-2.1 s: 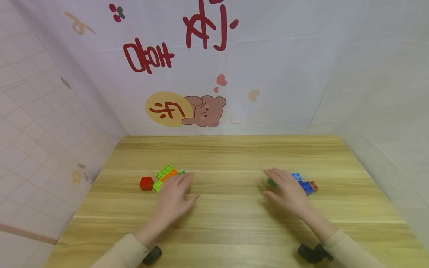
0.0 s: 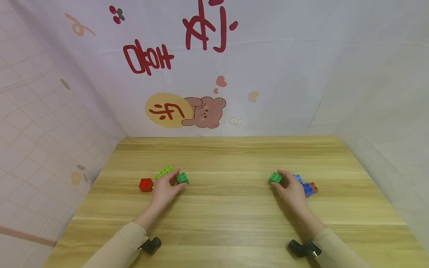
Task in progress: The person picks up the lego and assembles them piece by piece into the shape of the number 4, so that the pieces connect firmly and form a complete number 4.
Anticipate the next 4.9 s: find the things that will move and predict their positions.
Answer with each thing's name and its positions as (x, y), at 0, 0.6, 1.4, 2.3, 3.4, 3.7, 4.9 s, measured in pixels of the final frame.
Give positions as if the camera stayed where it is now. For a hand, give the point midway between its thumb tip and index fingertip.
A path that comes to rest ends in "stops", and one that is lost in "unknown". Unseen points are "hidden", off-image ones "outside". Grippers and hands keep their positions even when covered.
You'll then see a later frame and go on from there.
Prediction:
green square brick: (182, 179) (185, 181) (199, 183) (220, 182) (231, 181) stops
green square brick: (275, 179) (263, 182) (232, 190) stops
left hand: (183, 178) (184, 180) (200, 182) (222, 181) (232, 181) stops
right hand: (277, 177) (264, 182) (233, 190) stops

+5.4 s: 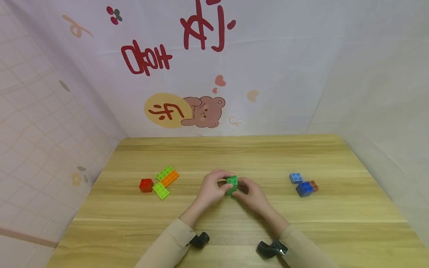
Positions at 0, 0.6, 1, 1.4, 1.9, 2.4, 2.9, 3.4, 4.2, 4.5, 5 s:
left hand: (234, 181) (235, 182) (234, 183) (234, 183) (234, 181) (221, 181) (197, 181) (176, 178) (148, 173) (144, 174) (142, 176)

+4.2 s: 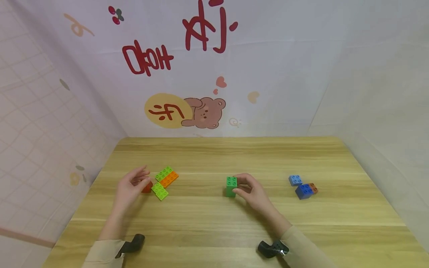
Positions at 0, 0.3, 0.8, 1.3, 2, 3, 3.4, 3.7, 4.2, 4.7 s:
orange flat brick: (169, 179) (169, 179) (169, 179) (169, 179) (169, 179) (170, 179) (172, 180) (174, 180) (179, 180) (192, 182)
left hand: (147, 173) (144, 174) (141, 177) (147, 178) (172, 178) (172, 179) (173, 180) (175, 181) (181, 181) (195, 183)

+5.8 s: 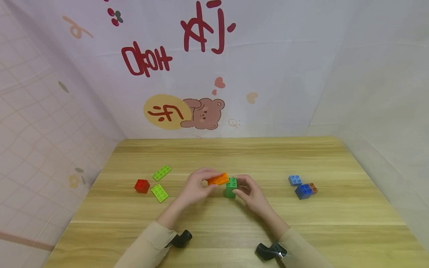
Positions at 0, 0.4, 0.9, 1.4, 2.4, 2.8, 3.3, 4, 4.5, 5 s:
orange flat brick: (218, 179) (225, 179) stops
left hand: (221, 181) (227, 181) (229, 184) (231, 184) (230, 185) (231, 185) (230, 185) (233, 185) (233, 185) (230, 183)

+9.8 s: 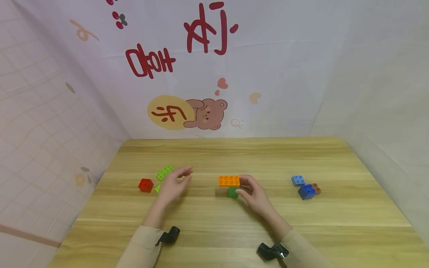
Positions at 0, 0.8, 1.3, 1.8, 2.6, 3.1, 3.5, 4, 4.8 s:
long lime flat brick: (164, 172) (164, 172) (164, 172) (166, 174) (166, 174) (166, 174) (173, 174) (192, 176) (214, 180)
red square brick: (146, 185) (139, 185) (137, 186) stops
short lime flat brick: (158, 189) (158, 189) (158, 189) (158, 189) (158, 189) (158, 189) (158, 189) (167, 201) (160, 194)
left hand: (192, 173) (168, 171) (166, 171) (166, 174) (164, 176) (164, 175) (173, 175) (191, 178) (214, 183)

